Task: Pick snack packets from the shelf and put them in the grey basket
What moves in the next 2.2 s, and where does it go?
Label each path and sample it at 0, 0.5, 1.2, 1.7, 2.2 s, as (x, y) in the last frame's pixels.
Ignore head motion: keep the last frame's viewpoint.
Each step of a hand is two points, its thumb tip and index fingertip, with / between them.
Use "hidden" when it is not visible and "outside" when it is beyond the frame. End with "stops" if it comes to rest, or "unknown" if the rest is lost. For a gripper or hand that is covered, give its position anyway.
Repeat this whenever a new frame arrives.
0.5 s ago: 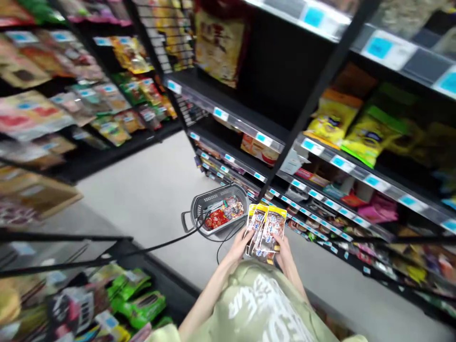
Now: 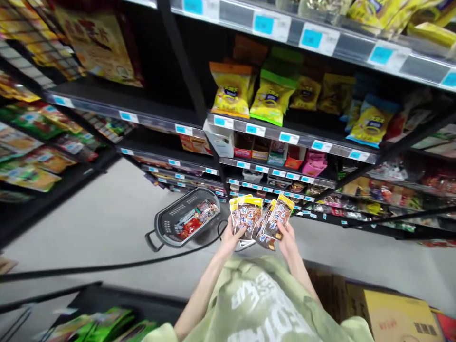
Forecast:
brown and yellow snack packets: (260, 219) (303, 224) (283, 211) (288, 206) (276, 203)
left hand: (246, 226)/(238, 210) (288, 234)/(287, 233) (277, 214)/(275, 216) (276, 215)/(274, 217) (271, 207)/(269, 209)
right hand: (278, 222)/(278, 218) (315, 227)/(314, 221) (333, 225)/(332, 223) (297, 208)/(297, 208) (327, 211)/(326, 210)

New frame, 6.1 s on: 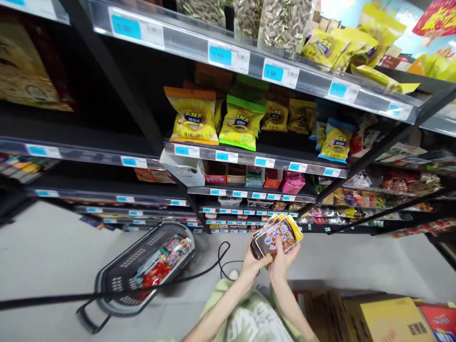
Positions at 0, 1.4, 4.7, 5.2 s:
brown and yellow snack packets: (276, 237) (258, 234) (237, 174) hidden
left hand: (268, 253)/(260, 233) (245, 243)/(245, 225) (234, 187)/(236, 179) (237, 184)/(236, 180)
right hand: (280, 237)/(293, 234) (264, 238)/(271, 231) (239, 169)/(239, 165) unknown

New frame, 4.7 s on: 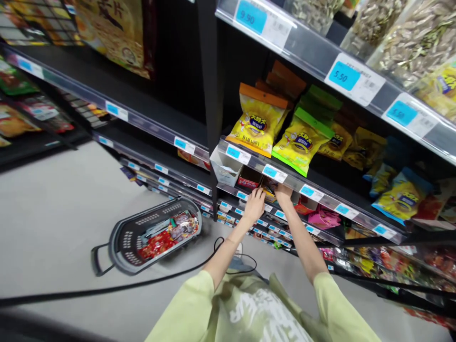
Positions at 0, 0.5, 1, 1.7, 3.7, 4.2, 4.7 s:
bunch of red snack packets: (157, 245) (157, 245) (157, 245) (157, 245) (184, 262) (183, 272) (176, 273)
left hand: (262, 202)/(266, 194) (266, 200)/(266, 194) (250, 216)/(252, 206) (149, 253)/(154, 244) (127, 256)/(139, 261) (125, 272)/(138, 273) unknown

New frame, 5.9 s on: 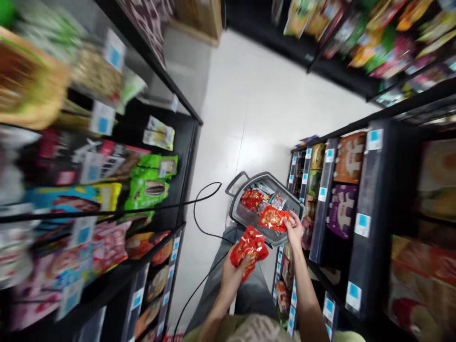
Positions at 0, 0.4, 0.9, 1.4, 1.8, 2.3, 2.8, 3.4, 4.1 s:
bunch of red snack packets: (249, 250) (286, 336) outside outside hidden hidden outside hidden hidden
left hand: (250, 253)/(242, 244) outside/(261, 295) outside outside outside unknown
right hand: (284, 218)/(288, 211) outside/(344, 294) outside unknown

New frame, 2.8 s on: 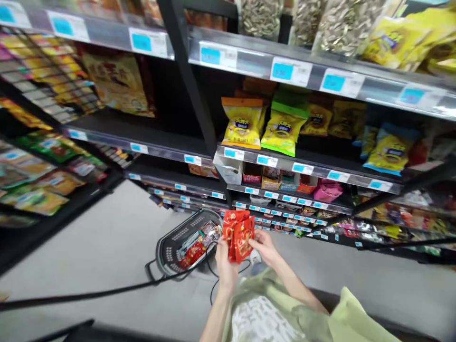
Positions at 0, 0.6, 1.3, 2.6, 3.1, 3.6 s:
bunch of red snack packets: (239, 235) (274, 240) (318, 204) (312, 186) hidden hidden
left hand: (223, 238)/(228, 233) (276, 249)/(268, 235) (315, 207)/(317, 200) (307, 197)/(309, 189) (300, 222)/(299, 215) (249, 259)/(250, 250)
right hand: (246, 240)/(247, 236) (274, 253)/(277, 244) (314, 209)/(316, 200) unknown

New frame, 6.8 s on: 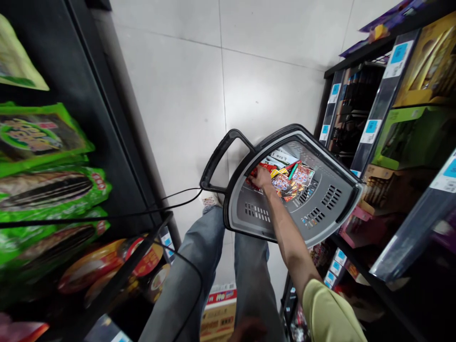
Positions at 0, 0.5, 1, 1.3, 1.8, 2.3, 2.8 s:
bunch of red snack packets: (256, 179) (255, 178) (286, 192) (297, 215) (291, 271) (281, 285) outside
right hand: (251, 175)/(255, 166) (253, 176)/(256, 171) (295, 193)/(296, 187) (316, 224)/(312, 212) (309, 270)/(307, 260) (306, 295)/(302, 280) unknown

